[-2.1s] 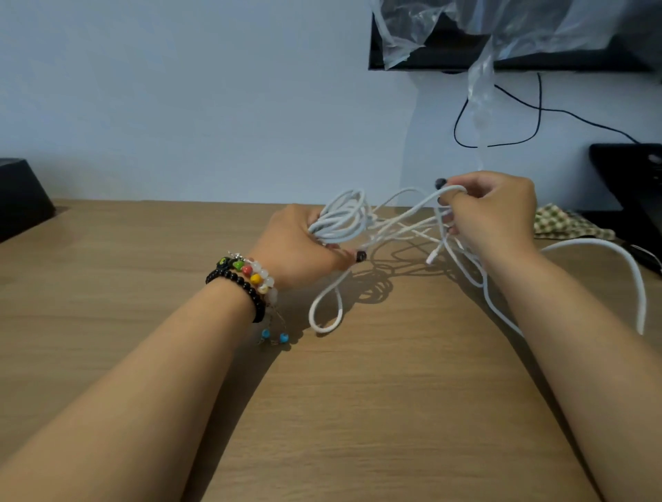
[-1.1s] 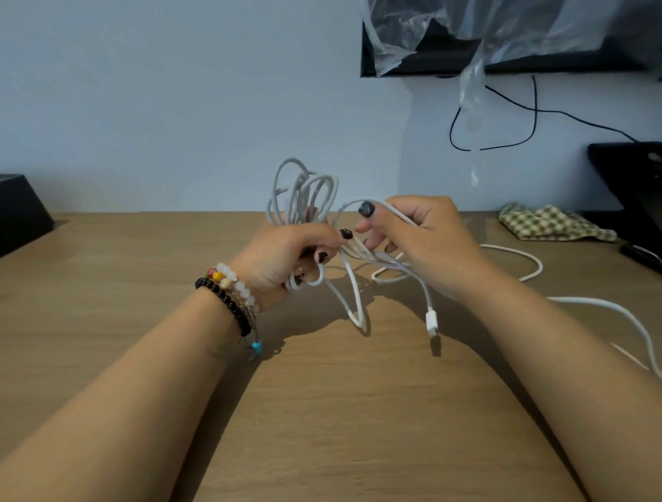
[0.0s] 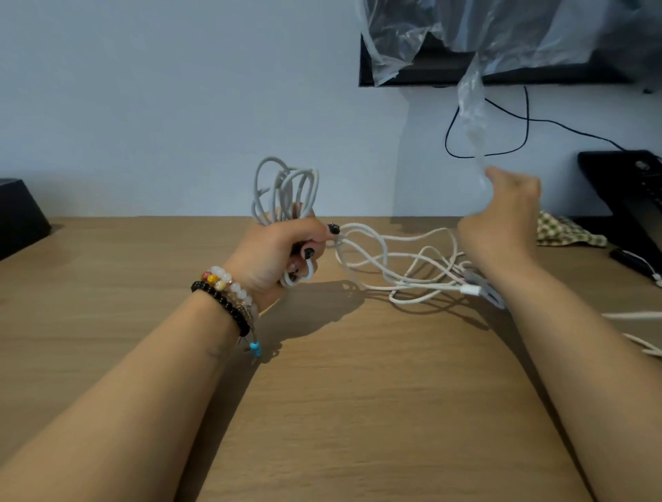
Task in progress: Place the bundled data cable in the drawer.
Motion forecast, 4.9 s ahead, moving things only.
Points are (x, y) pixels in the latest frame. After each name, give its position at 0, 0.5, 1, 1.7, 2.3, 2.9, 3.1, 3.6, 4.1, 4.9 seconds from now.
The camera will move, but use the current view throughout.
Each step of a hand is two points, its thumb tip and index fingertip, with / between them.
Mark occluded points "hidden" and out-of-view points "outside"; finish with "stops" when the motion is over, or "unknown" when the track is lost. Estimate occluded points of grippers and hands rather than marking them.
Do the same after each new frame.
white data cable: (292, 207) (274, 201) (191, 193) (272, 196) (264, 196) (278, 198) (281, 198) (286, 197) (293, 202) (279, 202)
left hand: (331, 236)/(297, 244) (318, 219)/(290, 229) (245, 193)/(235, 192) (317, 219)/(295, 229) (310, 212)/(283, 222) (322, 211)/(304, 227) (332, 210)/(309, 233) (340, 216)/(331, 239) (341, 226)/(320, 233) (323, 195)/(298, 219)
right hand: (482, 212)/(483, 175) (389, 206)/(384, 225) (516, 225)/(519, 209) (332, 233)/(336, 242) (371, 224)/(379, 233) (330, 260)/(325, 271) (324, 271)/(324, 269) (333, 268)/(327, 268) (373, 247)/(369, 244) (376, 198)/(368, 232)

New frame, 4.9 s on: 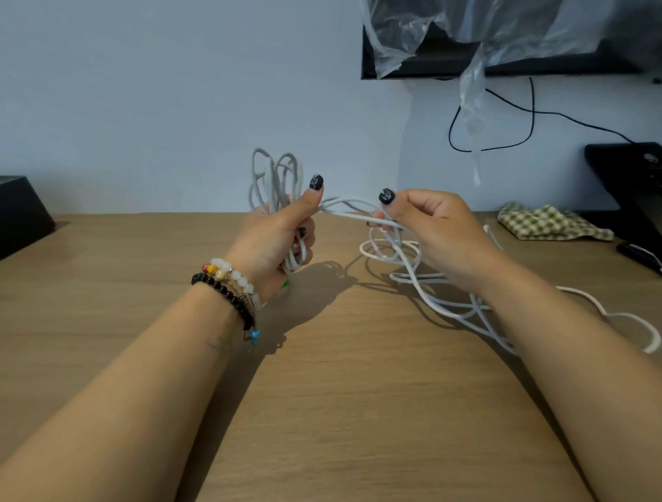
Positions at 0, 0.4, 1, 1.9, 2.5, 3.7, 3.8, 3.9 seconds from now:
white data cable: (281, 197) (310, 211) (262, 191) (295, 202) (266, 188) (229, 192) (236, 189) (237, 186)
left hand: (326, 189)/(301, 213) (348, 217)/(346, 239) (305, 188)/(304, 214) (333, 205)/(358, 206) (301, 178)/(312, 201) (259, 170)/(265, 192) (267, 168)/(274, 190) (270, 164)/(275, 188)
right hand: (379, 192)/(371, 226) (382, 207)/(378, 215) (376, 218)/(371, 231) (366, 222)/(363, 233) (359, 228)/(356, 243) (355, 239)/(357, 260) (362, 237)/(366, 252) (376, 230)/(378, 241)

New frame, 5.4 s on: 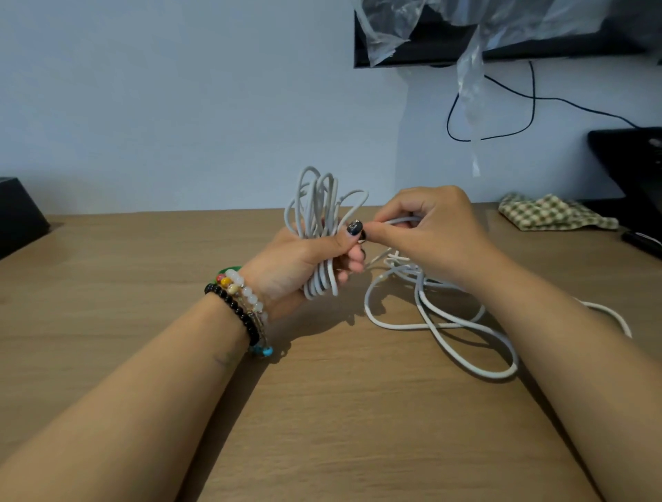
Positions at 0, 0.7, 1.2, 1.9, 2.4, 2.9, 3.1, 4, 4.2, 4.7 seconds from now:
white data cable: (319, 217) (262, 202) (321, 230) (329, 222) (314, 212) (265, 190) (262, 192) (225, 186) (197, 181) (234, 185)
left hand: (358, 236)/(363, 245) (297, 202)/(293, 206) (352, 256)/(342, 263) (366, 228)/(346, 271) (346, 211)/(346, 244) (300, 176)/(315, 198) (295, 174)/(307, 199) (257, 164)/(272, 181) (230, 151)/(248, 168) (273, 168)/(282, 187)
right hand: (359, 227)/(368, 230) (388, 204)/(381, 203) (379, 200)/(372, 185) (373, 206)/(359, 215) (368, 230)/(373, 255) (352, 234)/(347, 261) (352, 239)/(343, 265) (341, 250)/(334, 276) (370, 227)/(371, 249) (365, 222)/(356, 220)

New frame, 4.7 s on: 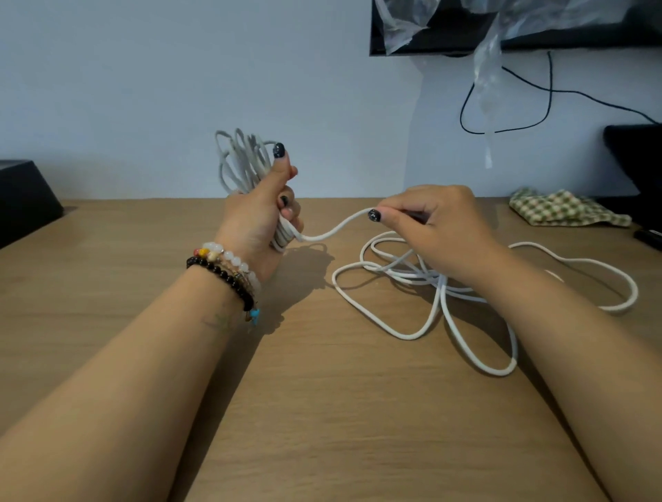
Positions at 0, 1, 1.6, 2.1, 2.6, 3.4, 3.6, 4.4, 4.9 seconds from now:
white data cable: (248, 171) (332, 222) (306, 195) (249, 179) (268, 179) (250, 174) (277, 174) (204, 189) (331, 198)
left hand: (287, 154)/(295, 174) (361, 247)/(370, 242) (340, 210)/(342, 217) (289, 177)/(286, 186) (307, 181)/(309, 191) (293, 173)/(290, 186) (322, 180)/(315, 191) (240, 168)/(245, 183) (352, 214)/(344, 216)
right hand: (376, 211)/(368, 209) (370, 222)/(369, 225) (378, 223)/(367, 210) (422, 188)/(404, 182) (398, 204)/(386, 213) (473, 146)/(432, 160) (436, 165)/(431, 168) (450, 189)/(458, 200) (434, 155)/(433, 123)

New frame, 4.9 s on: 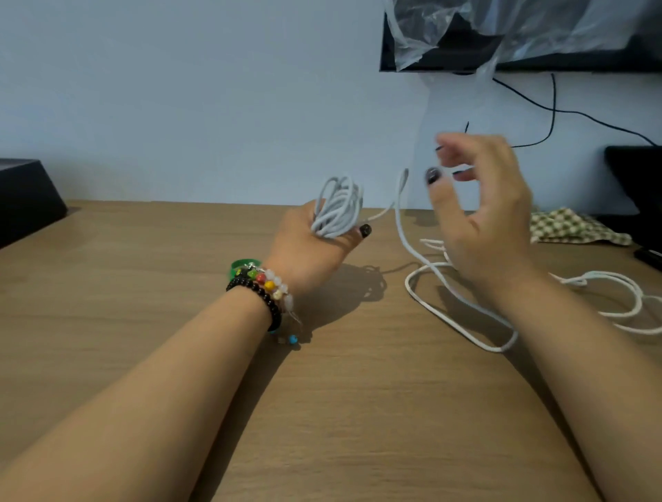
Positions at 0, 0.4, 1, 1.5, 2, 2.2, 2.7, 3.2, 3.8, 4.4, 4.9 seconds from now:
white data cable: (338, 209) (317, 197) (311, 192) (280, 193) (333, 207) (310, 198) (251, 194) (310, 203) (315, 199) (321, 209) (242, 182)
left hand: (359, 225)/(351, 227) (344, 205)/(339, 217) (333, 197)/(328, 202) (320, 184)/(315, 206) (375, 203)/(358, 229) (342, 191)/(348, 211) (265, 161)/(285, 189) (348, 194)/(343, 226) (347, 185)/(338, 220) (353, 214)/(356, 234) (278, 179)/(283, 195)
right hand: (442, 171)/(442, 140) (431, 201)/(401, 220) (391, 226)/(385, 209) (381, 224)/(363, 229) (364, 227)/(361, 257) (362, 233)/(352, 259) (347, 268)/(332, 290) (375, 232)/(373, 234) (379, 226)/(377, 230) (396, 217)/(393, 216) (385, 221)/(372, 228)

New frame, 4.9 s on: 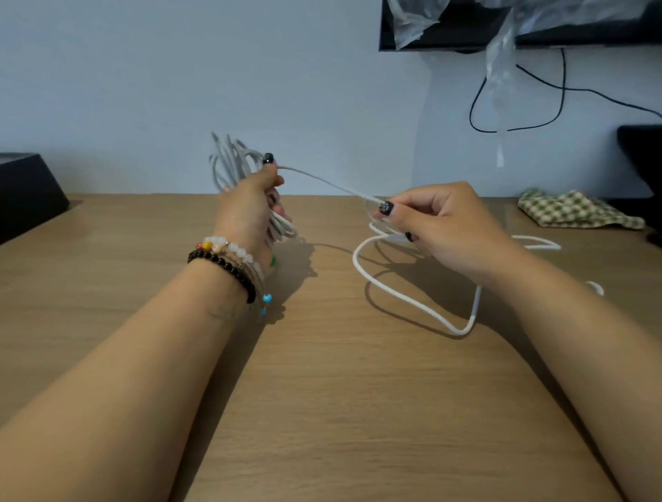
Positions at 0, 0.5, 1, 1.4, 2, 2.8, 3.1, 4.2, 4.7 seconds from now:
white data cable: (238, 169) (321, 193) (307, 185) (244, 163) (218, 156) (355, 222) (346, 204) (252, 157) (218, 149)
left hand: (275, 166)/(281, 182) (370, 201)/(351, 220) (345, 181)/(351, 201) (273, 133)/(287, 159) (258, 133)/(262, 166) (384, 256)/(376, 260) (369, 247)/(366, 252) (298, 147)/(304, 148) (260, 136)/(267, 138)
right hand: (386, 206)/(372, 213) (369, 236)/(348, 247) (361, 225)/(361, 255) (385, 221)/(381, 229) (396, 232)/(394, 239) (383, 237)/(379, 221) (404, 231)/(394, 157) (409, 242)/(404, 203) (453, 196)/(448, 213)

